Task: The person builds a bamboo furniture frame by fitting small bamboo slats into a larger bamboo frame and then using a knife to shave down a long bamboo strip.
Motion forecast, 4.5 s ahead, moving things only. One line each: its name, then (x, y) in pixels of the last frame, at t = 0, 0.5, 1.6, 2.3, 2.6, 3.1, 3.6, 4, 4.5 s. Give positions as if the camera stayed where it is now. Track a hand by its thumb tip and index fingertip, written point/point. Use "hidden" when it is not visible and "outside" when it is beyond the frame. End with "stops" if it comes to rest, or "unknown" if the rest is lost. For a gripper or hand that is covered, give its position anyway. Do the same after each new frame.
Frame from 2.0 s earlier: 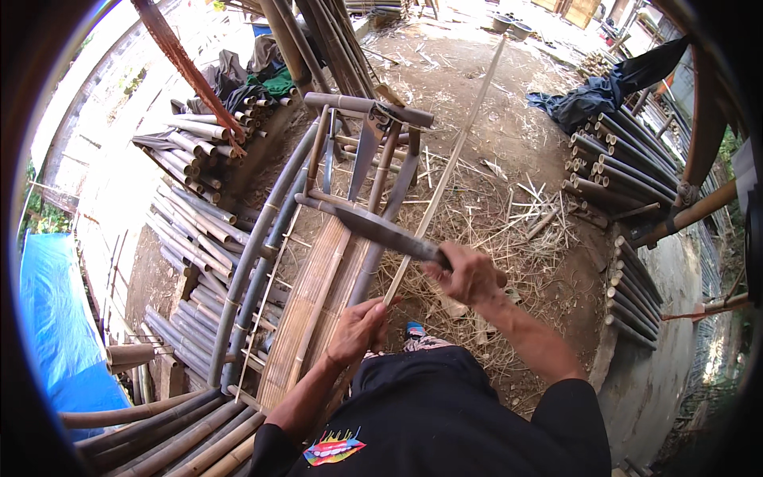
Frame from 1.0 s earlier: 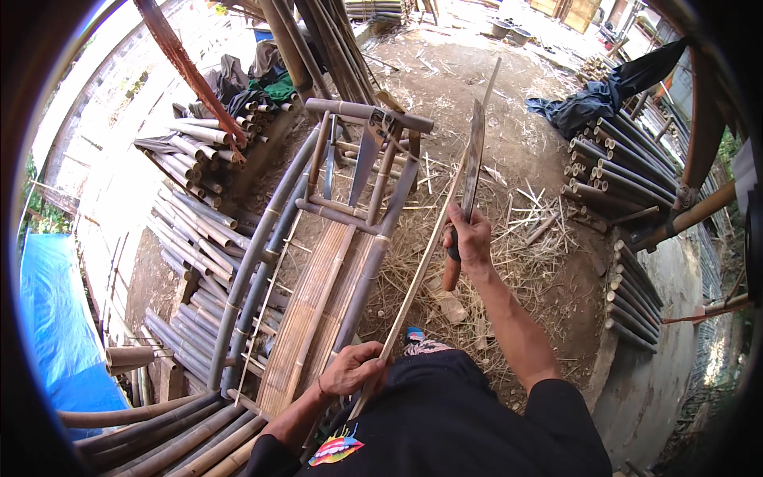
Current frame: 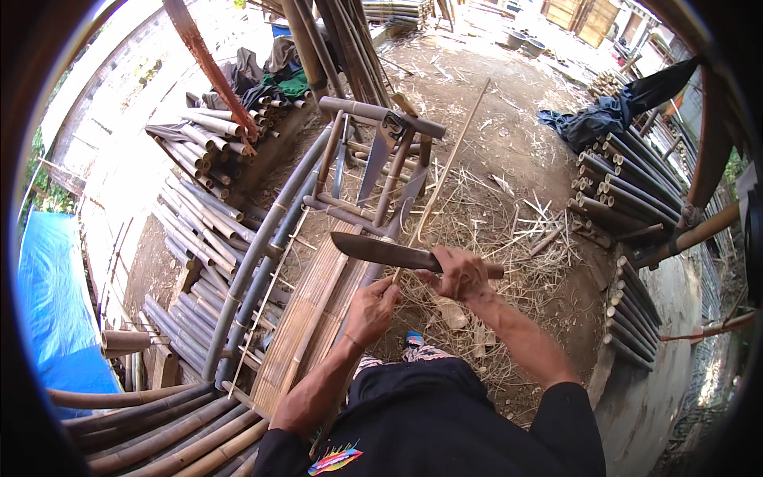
machete with wooden handle: (408, 256) (488, 181) (416, 263) (600, 172) (469, 200) (415, 242) (498, 181) (588, 152) (454, 198)
long thin bamboo strip: (412, 242) (445, 261) (435, 243) (435, 289) (396, 256) (419, 250) (426, 272) (399, 282) (422, 250)
left hand: (394, 287)/(397, 289) (380, 351)/(384, 342) (405, 305)/(406, 294) (324, 402)/(336, 397) (374, 302)/(383, 301) (398, 295)/(407, 291) (374, 346)/(386, 344) (326, 389)/(336, 385) (410, 286)/(405, 277)
right hand: (422, 269)/(442, 259) (496, 206)/(509, 215) (436, 268)/(455, 262) (591, 180)/(586, 202) (475, 231)/(483, 240) (449, 248)/(459, 254) (505, 205)/(514, 217) (578, 164)/(577, 186) (454, 232)/(468, 246)

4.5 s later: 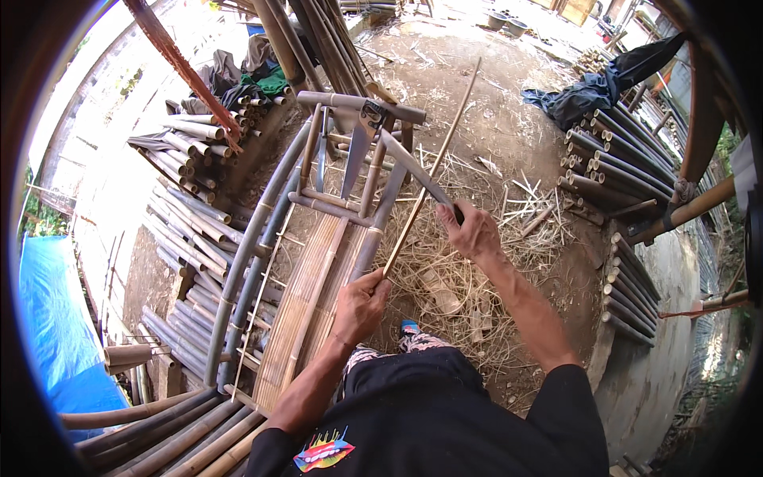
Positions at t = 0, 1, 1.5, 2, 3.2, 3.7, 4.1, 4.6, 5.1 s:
machete with wooden handle: (429, 186) (507, 160) (415, 198) (368, 164) (299, 210) (328, 237) (329, 234) (321, 231) (326, 228)
long thin bamboo strip: (399, 242) (412, 275) (181, 228) (259, 304) (266, 277) (289, 278) stops
left hand: (389, 279)/(384, 270) (338, 379)/(340, 374) (208, 253)/(202, 243) (255, 303)/(253, 302) (278, 278)/(280, 291) (290, 280)/(291, 293) (293, 281)/(293, 293) (290, 280)/(289, 292) (304, 280)/(289, 277)
right hand: (431, 221)/(448, 233) (517, 168)/(526, 185) (408, 208)/(416, 213) (354, 161)/(360, 169) (305, 222)/(308, 206) (334, 248)/(333, 235) (336, 245)/(333, 233) (329, 241)/(325, 230) (333, 237)/(331, 226)

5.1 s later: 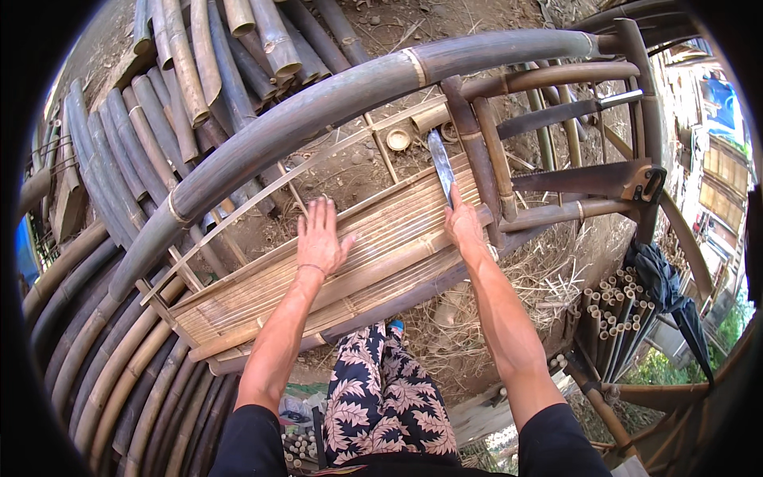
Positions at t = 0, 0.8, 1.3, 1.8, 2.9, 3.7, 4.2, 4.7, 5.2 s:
machete with wooden handle: (447, 179) (458, 156) (459, 201) (474, 322) (524, 457) outside outside outside (490, 468)
long thin bamboo strip: (328, 223) (292, 239) (295, 238) hidden hidden hidden hidden hidden hidden
long thin bamboo strip: (298, 171) (298, 171) (253, 200) (349, 262) outside outside outside outside outside
left hand: (354, 237)/(328, 204) (301, 265)/(269, 242) (282, 217)/(265, 206) (312, 291)/(304, 288) unknown
right hand: (449, 210)/(456, 185) (468, 178)/(468, 161) (467, 235)/(465, 204) (460, 338)/(454, 314) (503, 470)/(514, 455) outside outside outside outside/(477, 475)

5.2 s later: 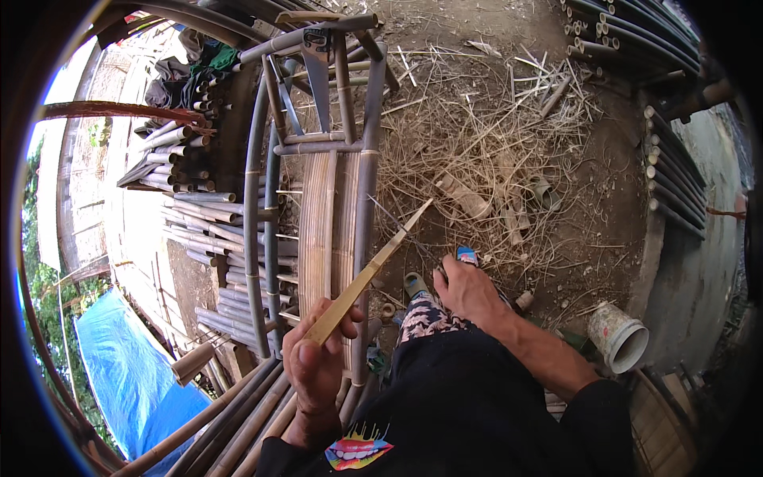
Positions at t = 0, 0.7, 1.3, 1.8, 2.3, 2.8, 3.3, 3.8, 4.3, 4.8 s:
machete with wooden handle: (420, 244) (403, 208) (413, 206) (456, 211) (494, 171) (464, 166) (340, 226) (383, 206) (525, 54) (398, 192)
long thin bamboo strip: (340, 310) (370, 211) (378, 210) (341, 222) (372, 274) (370, 307) (335, 266) (369, 262) (410, 251) (368, 253)
left hand: (299, 349)/(348, 332) (333, 226)/(342, 225) (335, 225)/(345, 234) (234, 271)/(262, 277) (259, 355)/(277, 354) (360, 327)/(375, 319) (345, 307)/(353, 303) (368, 331)/(371, 320) (359, 373)/(364, 365) (358, 297)/(376, 280)
right hand: (434, 275)/(446, 272) (416, 222)/(423, 219) (423, 214)/(430, 215) (460, 230)/(465, 230) (471, 165)/(466, 177) (449, 136)/(441, 140) (356, 263)/(394, 234) (397, 240)/(431, 210) (538, 82)/(560, 90) (419, 234)/(454, 214)

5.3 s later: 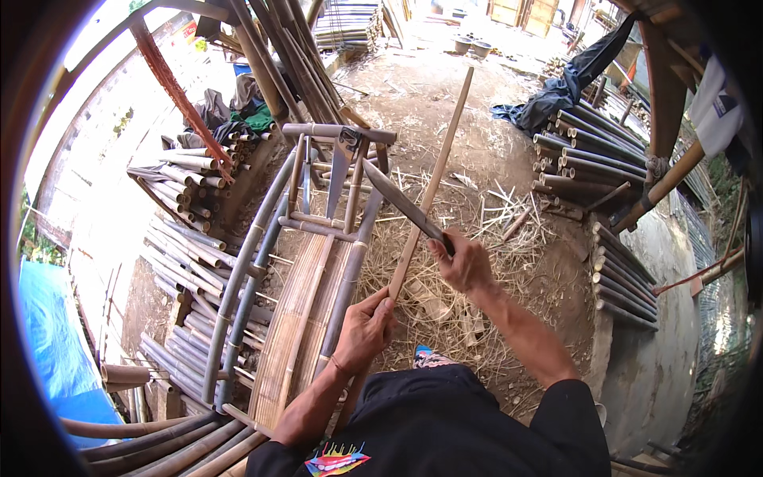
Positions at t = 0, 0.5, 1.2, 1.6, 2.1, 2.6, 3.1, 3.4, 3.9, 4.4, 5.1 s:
machete with wooden handle: (423, 222) (466, 188) (455, 194) (409, 234) (473, 174) (489, 178) (521, 158) (432, 231) (527, 160) (441, 246) (492, 224)
long thin bamboo strip: (402, 268) (408, 289) (383, 275) (402, 266) (423, 288) (424, 301) (392, 303) (417, 270) (441, 300) (416, 284) (326, 245)
left hand: (389, 302)/(395, 289) (387, 336)/(394, 323) (361, 309)/(377, 299) (381, 298)/(396, 283) (383, 347)/(400, 331) (359, 385)/(379, 370) (343, 384)/(361, 379) (400, 310)/(408, 309) (362, 401)/(368, 389) (395, 328)/(399, 330) (327, 274)/(328, 264)
right hand: (429, 245)/(443, 251) (469, 206)/(480, 219) (465, 217)/(474, 225) (418, 262)/(439, 258) (478, 197)/(491, 209) (492, 200)/(508, 206) (526, 174)/(534, 191) (438, 252)/(458, 249) (534, 178)/(542, 193) (448, 262)/(467, 260) (479, 226)/(480, 238)

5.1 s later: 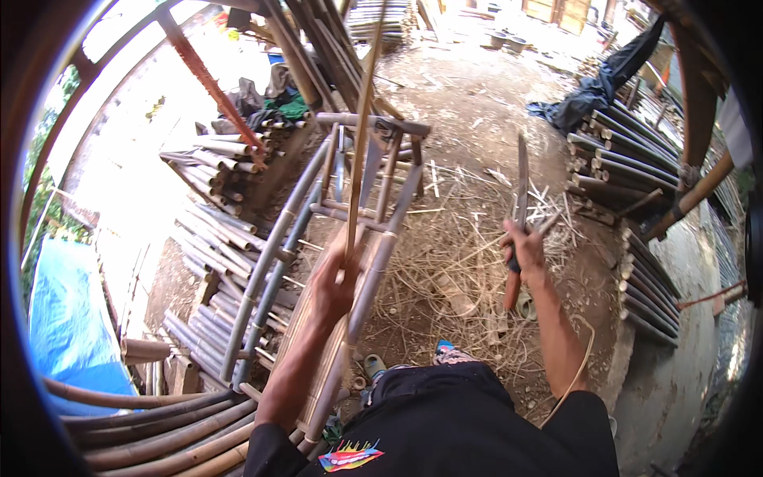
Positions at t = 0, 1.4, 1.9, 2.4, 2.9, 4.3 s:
machete with wooden handle: (520, 221) (474, 227) (529, 178) (428, 261) (513, 193) (433, 235)
long thin bamboo strip: (352, 233) (434, 286) (436, 298) (428, 257) (440, 291) (415, 266)
left hand: (351, 261)/(353, 251) (412, 322)/(416, 324) (376, 378)/(384, 382) (417, 289)/(425, 298) (378, 379)/(385, 386) (410, 293)/(411, 290)
right hand: (507, 222)/(507, 234) (475, 240)/(493, 246) (531, 203)/(541, 219) (433, 276)/(455, 269) (517, 211)/(531, 223) (440, 257)/(460, 266)

